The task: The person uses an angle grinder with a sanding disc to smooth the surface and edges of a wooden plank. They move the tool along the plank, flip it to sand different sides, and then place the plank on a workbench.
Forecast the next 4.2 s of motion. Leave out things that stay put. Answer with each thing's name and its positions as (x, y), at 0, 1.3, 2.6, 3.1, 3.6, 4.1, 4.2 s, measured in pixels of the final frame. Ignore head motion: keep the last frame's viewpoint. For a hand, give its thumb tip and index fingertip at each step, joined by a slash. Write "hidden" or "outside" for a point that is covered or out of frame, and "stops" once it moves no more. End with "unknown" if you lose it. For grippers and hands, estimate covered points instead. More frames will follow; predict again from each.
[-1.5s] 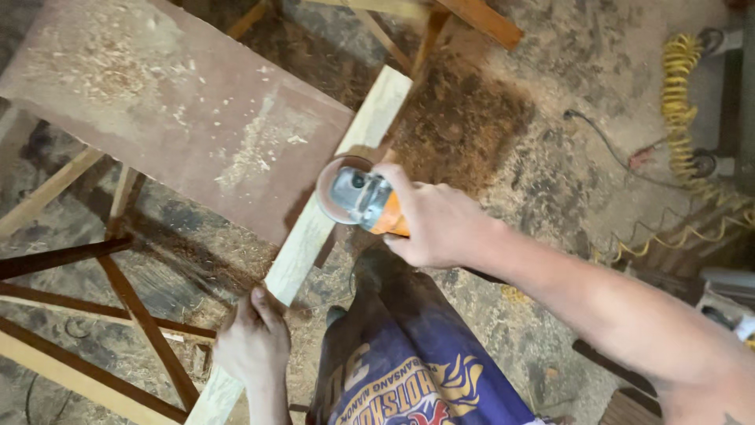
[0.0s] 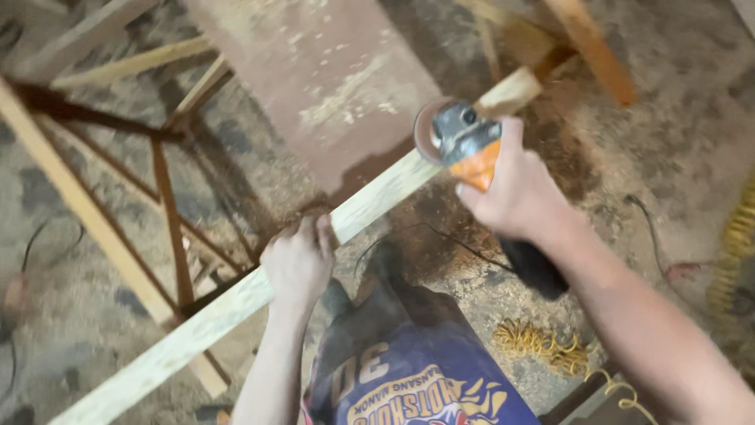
orange angle grinder with sanding disc: (481, 169) outside (223, 382) (533, 159) (584, 213) (520, 275) (520, 276)
long pale wooden plank: (289, 260) (260, 288) (275, 276) (268, 277) (297, 259) stops
left hand: (323, 218)/(316, 228) outside/(30, 408) outside/(59, 413) (60, 421)/(55, 412) (137, 390)/(72, 417) (341, 293)/(302, 250) (359, 285)/(325, 239)
right hand: (468, 190)/(507, 124) outside/(106, 424) (216, 405)/(225, 345) (506, 168)/(578, 115) (584, 184)/(584, 177) (527, 256)/(520, 244) (530, 255)/(524, 244)

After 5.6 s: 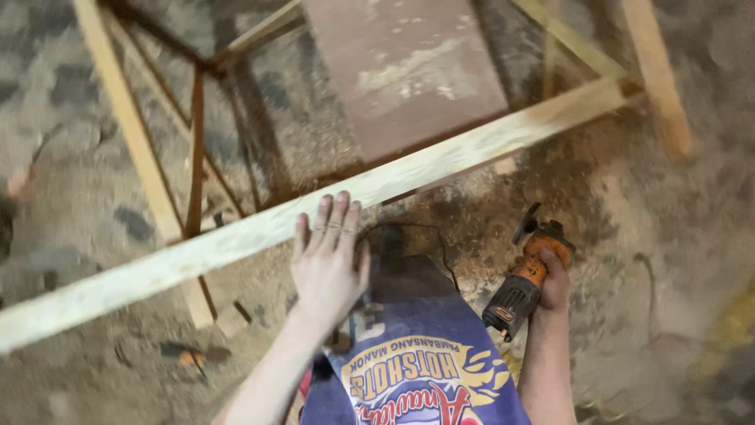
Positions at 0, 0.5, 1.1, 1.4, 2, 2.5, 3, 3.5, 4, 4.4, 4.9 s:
orange angle grinder with sanding disc: (530, 270) (519, 270) (445, 374) (417, 359) (419, 419) outside (573, 365) (686, 212) outside outside (748, 62)
long pale wooden plank: (313, 213) (313, 213) (313, 213) (313, 213) (313, 213) (313, 213) (329, 193) (360, 197) (369, 168) (397, 160) (418, 154)
left hand: (362, 244)/(353, 202) (173, 277)/(143, 260) (123, 369)/(134, 359) outside outside outside (510, 185)/(513, 161) (553, 138)/(540, 103) (555, 124)/(552, 105) (576, 104)/(576, 84) (627, 65)/(621, 53)
right hand: (545, 254)/(531, 249) (526, 248)/(513, 244) (453, 347)/(455, 338) (430, 349)/(429, 335) (435, 406)/(429, 394) outside (589, 353)/(582, 342) (693, 203)/(691, 188) outside outside/(751, 36) (748, 77)/(725, 59)

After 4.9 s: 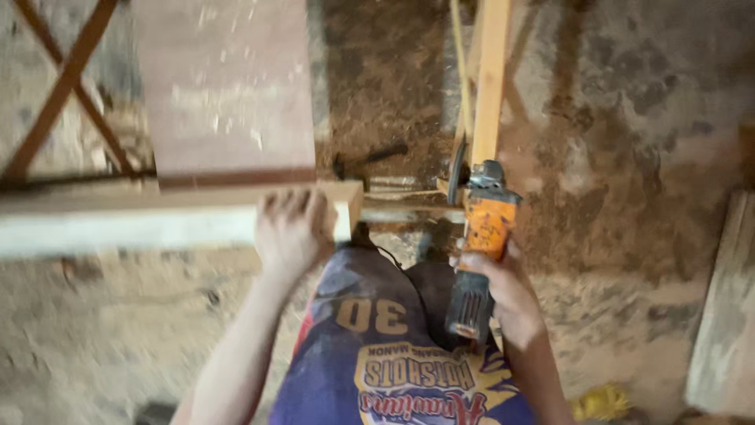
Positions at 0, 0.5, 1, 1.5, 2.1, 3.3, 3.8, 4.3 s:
orange angle grinder with sanding disc: (484, 242) (467, 285) (466, 286) (440, 233) (405, 217) (394, 226) stops
long pale wooden plank: (83, 222) (105, 222) (88, 213) (109, 166) (110, 180) (101, 208) (123, 220) (117, 222)
left hand: (325, 209)/(319, 196) (322, 209)/(315, 191) (333, 225)/(296, 187) (311, 174)/(283, 121) (311, 176)/(291, 127) (298, 176)/(290, 186) (304, 205)/(301, 199) (304, 212)/(298, 208)
right hand: (466, 260)/(477, 227) (459, 306)/(448, 273) (459, 303)/(453, 269) (422, 256)/(426, 223) (396, 238)/(394, 200) (383, 234)/(382, 227) (384, 221)/(382, 218) (384, 230)/(380, 222)

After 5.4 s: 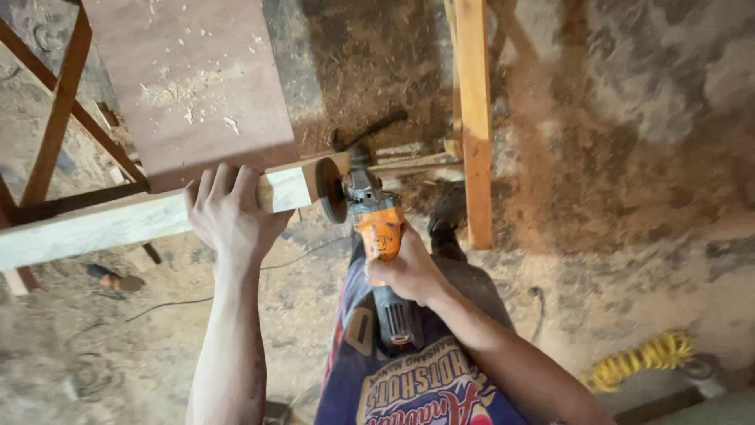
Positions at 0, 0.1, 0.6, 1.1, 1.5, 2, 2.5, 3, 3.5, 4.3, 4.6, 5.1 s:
orange angle grinder with sanding disc: (380, 238) (380, 236) (382, 211) (384, 200) (377, 229) (372, 229) (377, 196) (372, 203) (468, 225) (329, 271) (178, 246) outside
long pale wooden plank: (83, 230) (96, 227) (112, 218) (102, 206) (103, 223) (98, 221) (85, 207) (78, 226) (66, 244) (94, 239) (67, 252) outside
left hand: (284, 185)/(260, 184) (272, 188)/(260, 182) (283, 195)/(260, 181) (272, 193)/(260, 180) (258, 189)/(259, 185) (288, 191)/(259, 181) (285, 195)/(261, 178) (285, 195)/(262, 182) (303, 185)/(279, 150) (110, 235)/(45, 207) (53, 269)/outside outside
right hand: (370, 267)/(367, 225) (370, 260)/(367, 224) (369, 225)/(368, 209) (368, 214)/(369, 204) (364, 252)/(361, 212) (362, 261)/(357, 219) (365, 209)/(366, 203) (357, 214)/(358, 193) (472, 269)/(452, 210) (310, 282)/(295, 253) (201, 258)/(192, 236) outside

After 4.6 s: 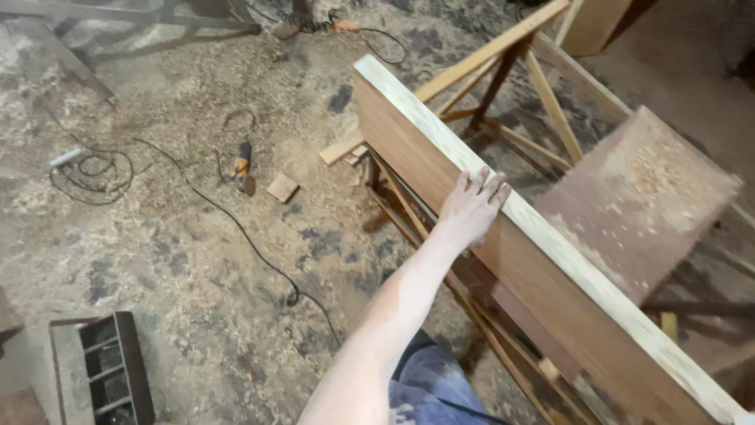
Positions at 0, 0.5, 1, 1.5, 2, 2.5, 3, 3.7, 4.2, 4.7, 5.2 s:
orange angle grinder with sanding disc: (702, 392) (566, 214) (376, 201) (266, 188) (192, 176) (168, 125) (178, 35) outside outside outside outside
long pale wooden plank: (531, 260) (477, 188) (427, 103) (456, 113) (469, 157) (462, 154) (446, 134) (372, 67) (360, 44) (411, 46) (421, 70)
left hand: (473, 236)/(506, 185) (395, 109)/(419, 93) (379, 98)/(393, 86) (369, 97)/(392, 92) (366, 93)/(399, 83) (379, 100)/(410, 95) (380, 108)/(410, 101) (329, 55)/(362, 46) (322, 43)/(361, 31) (314, 42)/(317, 50) (326, 61)/(338, 66)
right hand: (669, 399)/(648, 370) (556, 210)/(544, 199) (424, 185)/(425, 178) (239, 186)/(259, 188) (174, 164)/(213, 183) (158, 115)/(187, 133) (172, 22)/(189, 47) outside/(165, 7) outside outside outside

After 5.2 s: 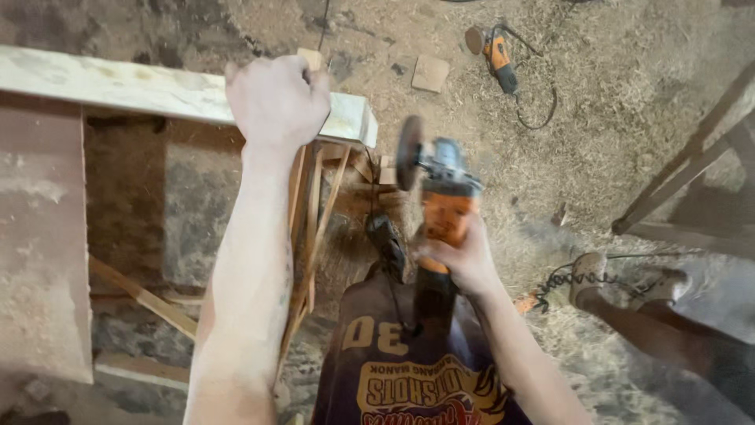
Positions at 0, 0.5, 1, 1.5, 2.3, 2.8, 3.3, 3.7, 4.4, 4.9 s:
orange angle grinder with sanding disc: (445, 224) (409, 206) (395, 213) (395, 206) (394, 201) (387, 192) (391, 188) (388, 202) (392, 218) (388, 208)
long pale wooden plank: (71, 80) (53, 68) (75, 70) (98, 77) (117, 73) (151, 52) (160, 51) (155, 56) (120, 79) (140, 68)
left hand: (315, 70)/(307, 90) (308, 73)/(300, 89) (302, 70)/(303, 82) (295, 76)/(288, 95) (290, 78)/(283, 96) (278, 83)/(288, 92) (275, 83)/(288, 92) (279, 80)/(290, 92) (287, 77)/(282, 100) (282, 80)/(282, 94)
right hand: (429, 247)/(438, 204) (389, 226)/(390, 199) (380, 228)/(385, 191) (382, 219)/(380, 202) (378, 215)/(379, 184) (376, 199)/(378, 181) (380, 186)/(381, 181) (375, 210)/(376, 197) (373, 237)/(374, 212) (376, 217)/(377, 205)

